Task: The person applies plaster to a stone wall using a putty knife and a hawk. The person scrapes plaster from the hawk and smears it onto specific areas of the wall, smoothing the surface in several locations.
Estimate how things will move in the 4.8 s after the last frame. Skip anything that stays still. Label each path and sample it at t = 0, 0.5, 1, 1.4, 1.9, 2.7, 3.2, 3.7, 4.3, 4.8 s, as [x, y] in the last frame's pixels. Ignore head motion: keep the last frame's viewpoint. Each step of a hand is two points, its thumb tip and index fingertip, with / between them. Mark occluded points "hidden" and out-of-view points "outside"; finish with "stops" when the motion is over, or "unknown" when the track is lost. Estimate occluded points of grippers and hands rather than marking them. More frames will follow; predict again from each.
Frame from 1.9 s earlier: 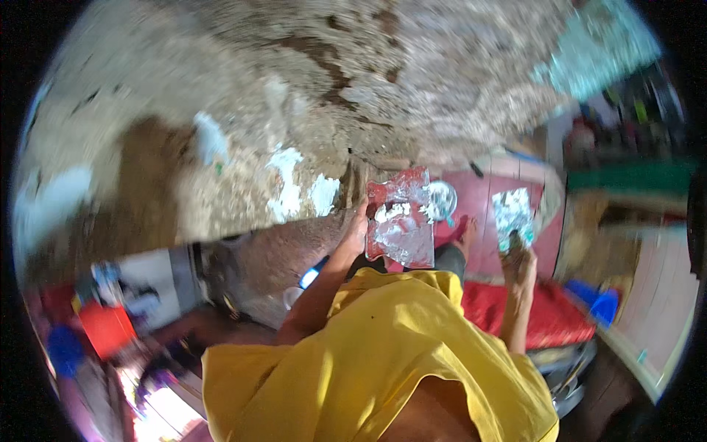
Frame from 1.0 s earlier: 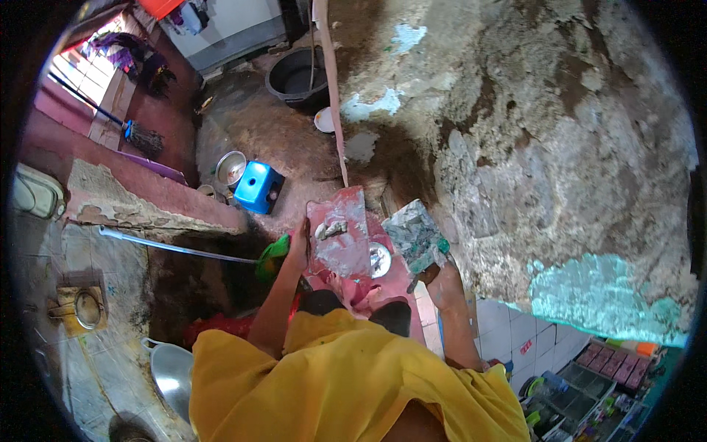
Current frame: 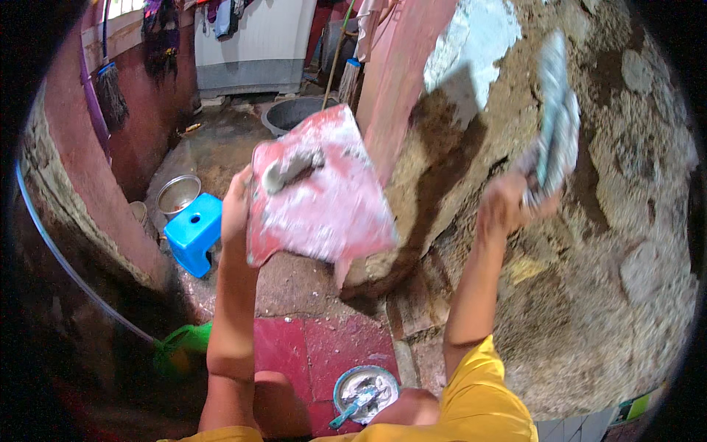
wide red plastic plaster hawk: [319, 191] [343, 192] [358, 195] [348, 203] [357, 210] [339, 198] [291, 201] [292, 280] [316, 317] [328, 306]
metal putty knife with green grip: [555, 122] [464, 68] [536, 90] [434, 177] [427, 178] [418, 215] [442, 269] [375, 318] [378, 297] [404, 269]
left hand: [251, 170]/[275, 161] [274, 171]/[298, 160] [285, 174]/[307, 165] [280, 182]/[304, 176] [284, 186]/[307, 182] [263, 185]/[287, 174] [226, 190]/[254, 180] [248, 277]/[260, 260] [281, 289]/[292, 289] [288, 264]/[300, 274]
right hand: [525, 170]/[547, 143] [496, 116]/[471, 85] [540, 118]/[539, 90] [454, 219]/[457, 190] [439, 228]/[443, 203] [424, 263]/[424, 237] [464, 285]/[476, 257] [391, 328]/[393, 312] [393, 303]/[400, 280] [417, 307]/[427, 265]

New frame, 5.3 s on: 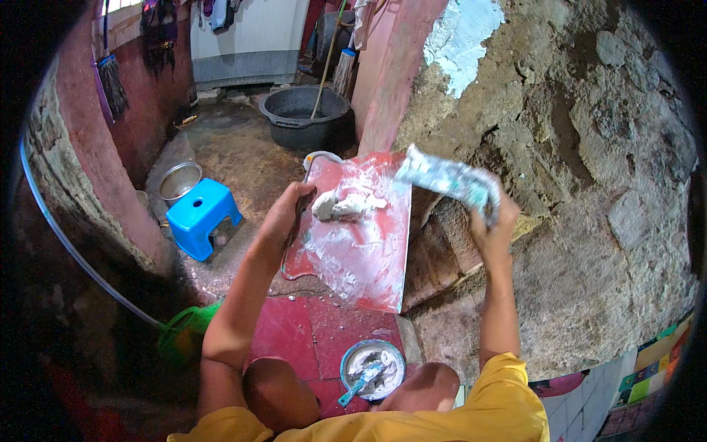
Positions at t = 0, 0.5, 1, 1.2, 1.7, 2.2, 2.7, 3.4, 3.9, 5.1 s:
wide red plastic plaster hawk: [353, 229] [360, 194] [356, 198] [357, 198] [352, 198] [343, 198] [337, 196] [345, 196] [349, 198] [340, 196]
metal putty knife with green grip: [447, 180] [477, 61] [476, 52] [476, 53] [476, 54] [483, 60] [504, 76] [463, 44] [470, 41] [499, 61]
left hand: [307, 184]/[320, 193] [308, 152]/[325, 159] [308, 163]/[326, 169] [307, 163]/[325, 169] [302, 165]/[316, 171] [293, 167]/[310, 170] [288, 166]/[303, 173] [297, 167]/[313, 172] [300, 168]/[318, 173] [292, 166]/[308, 173]
right hand: [475, 202]/[476, 178] [505, 80]/[494, 82] [503, 69]/[501, 70] [499, 72]/[500, 72] [499, 74]/[500, 77] [503, 79]/[503, 79] [527, 98]/[522, 98] [486, 63]/[490, 61] [491, 55]/[497, 58] [517, 83]/[519, 82]

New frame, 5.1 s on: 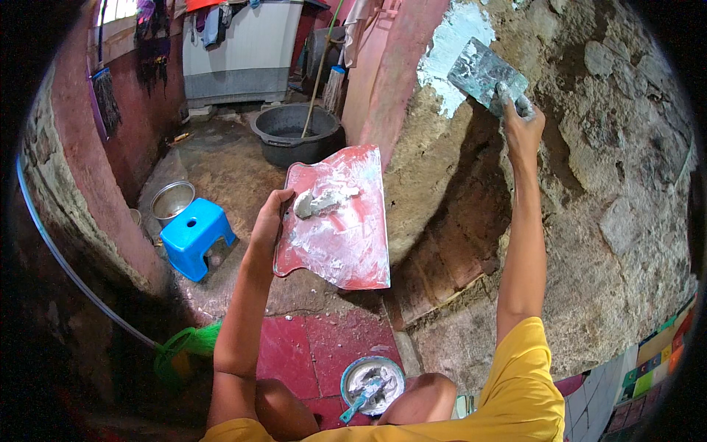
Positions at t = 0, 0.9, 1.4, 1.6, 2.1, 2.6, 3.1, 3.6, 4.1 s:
metal putty knife with green grip: [487, 76] [464, 79] [491, 95] [499, 92] [461, 62] [491, 67] [474, 32] [465, 35] [445, 71]
right hand: [505, 97]/[507, 97] [484, 104]/[484, 97] [508, 116]/[511, 115] [518, 116]/[513, 113] [488, 78]/[485, 78] [518, 89]/[515, 84] [483, 47]/[492, 49] [472, 50]/[482, 52] [451, 86]/[461, 84]

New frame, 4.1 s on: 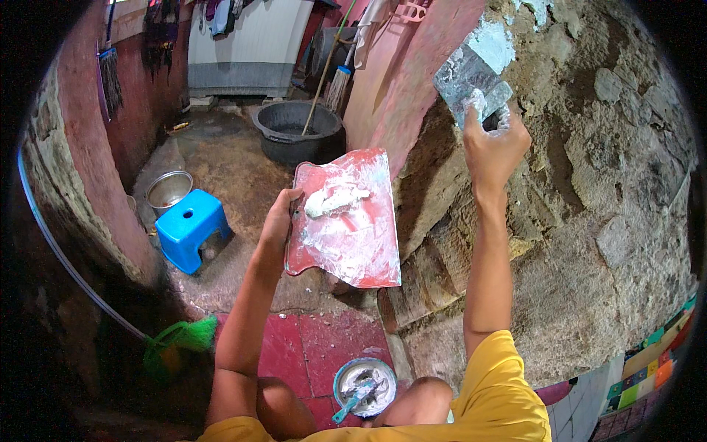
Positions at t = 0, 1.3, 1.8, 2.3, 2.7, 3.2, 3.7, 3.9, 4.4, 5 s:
wide red plastic plaster hawk: [345, 218] [345, 231] [339, 244] [323, 235] [301, 278] [301, 295] [304, 284] [299, 261] [333, 165] [368, 139]
metal putty knife with green grip: [472, 86] [432, 199] [404, 249] [405, 273] [409, 265] [377, 293] [353, 307] [383, 272] [493, 136] [522, 65]
left hand: [296, 188]/[314, 194] [303, 194]/[319, 200] [302, 208]/[320, 214] [289, 211]/[302, 216] [288, 228]/[297, 239] [296, 247]/[307, 257] [289, 251]/[301, 262] [264, 233]/[278, 237] [275, 151]/[298, 147] [309, 109]/[339, 103]
right hand: [476, 102]/[485, 100] [460, 199]/[451, 192] [427, 247]/[416, 247] [424, 270]/[416, 266] [432, 260]/[436, 243] [392, 282]/[384, 273] [371, 293]/[360, 284] [407, 264]/[401, 238] [515, 168]/[519, 136] [553, 103]/[546, 104]

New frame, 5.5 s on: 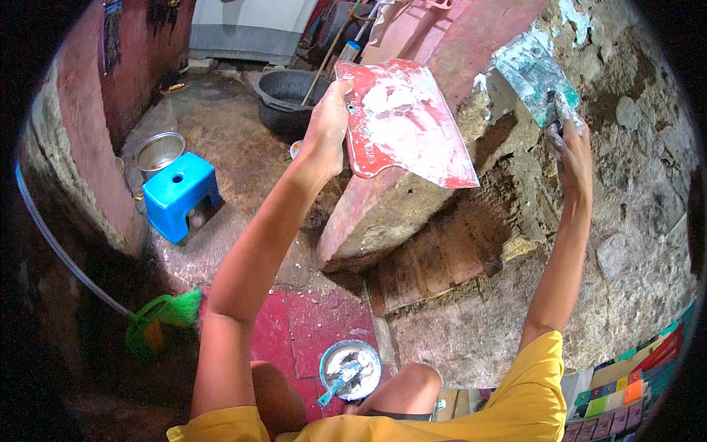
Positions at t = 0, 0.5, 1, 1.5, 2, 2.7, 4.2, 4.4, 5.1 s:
wide red plastic plaster hawk: [401, 123] [405, 123] [409, 122] [408, 125] [407, 126] [405, 130] [398, 137] [387, 157] [358, 202]
metal putty knife with green grip: [536, 80] [534, 83] [533, 79] [522, 81] [521, 82] [532, 66] [515, 91] [476, 145] [473, 213]
left hand: [349, 83]/[378, 84] [356, 82]/[383, 83] [358, 84]/[385, 84] [357, 84]/[385, 87] [357, 89]/[384, 89] [357, 92]/[382, 94] [348, 99]/[377, 100] [338, 119]/[362, 122] [321, 156]/[339, 164]
right hand: [564, 112]/[554, 116] [561, 111]/[555, 118] [560, 112]/[551, 116] [540, 108]/[533, 121] [535, 103]/[546, 123] [552, 79]/[560, 91] [541, 114]/[534, 122] [510, 153]/[496, 152] [500, 210]/[492, 206]

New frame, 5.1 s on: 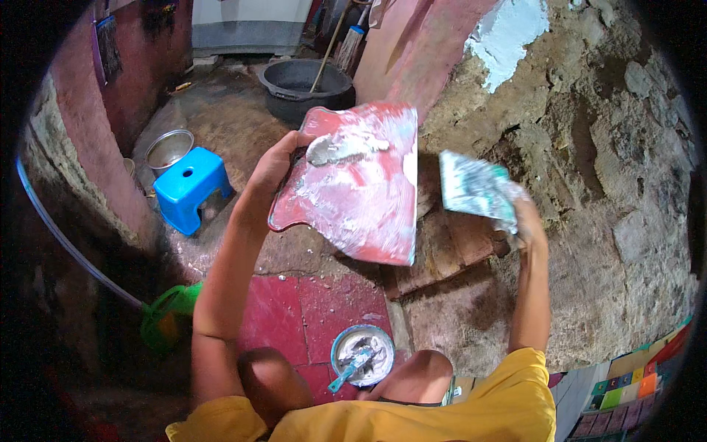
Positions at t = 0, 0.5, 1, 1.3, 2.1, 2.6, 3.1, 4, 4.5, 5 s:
wide red plastic plaster hawk: [351, 180] [300, 240] [314, 237] [323, 221] [375, 124] [379, 123] [381, 127] [386, 117] [389, 125] [381, 130]
metal putty knife with green grip: [478, 188] [437, 223] [396, 248] [397, 227] [568, 75] [545, 39] [516, 38] [521, 16] [468, 22] [468, 14]
left hand: [310, 136]/[329, 143] [299, 180]/[313, 180] [313, 191]/[323, 197] [313, 180]/[325, 184] [322, 99]/[337, 90] [328, 100]/[344, 92] [331, 107]/[346, 99] [334, 94]/[349, 85] [330, 102]/[349, 97] [328, 114]/[344, 106]
right hand: [507, 183]/[499, 180] [461, 204]/[456, 198] [416, 224]/[414, 216] [428, 211]/[420, 205] [586, 113]/[582, 89] [578, 81]/[577, 78] [541, 59]/[541, 74] [542, 34]/[548, 39] outside outside

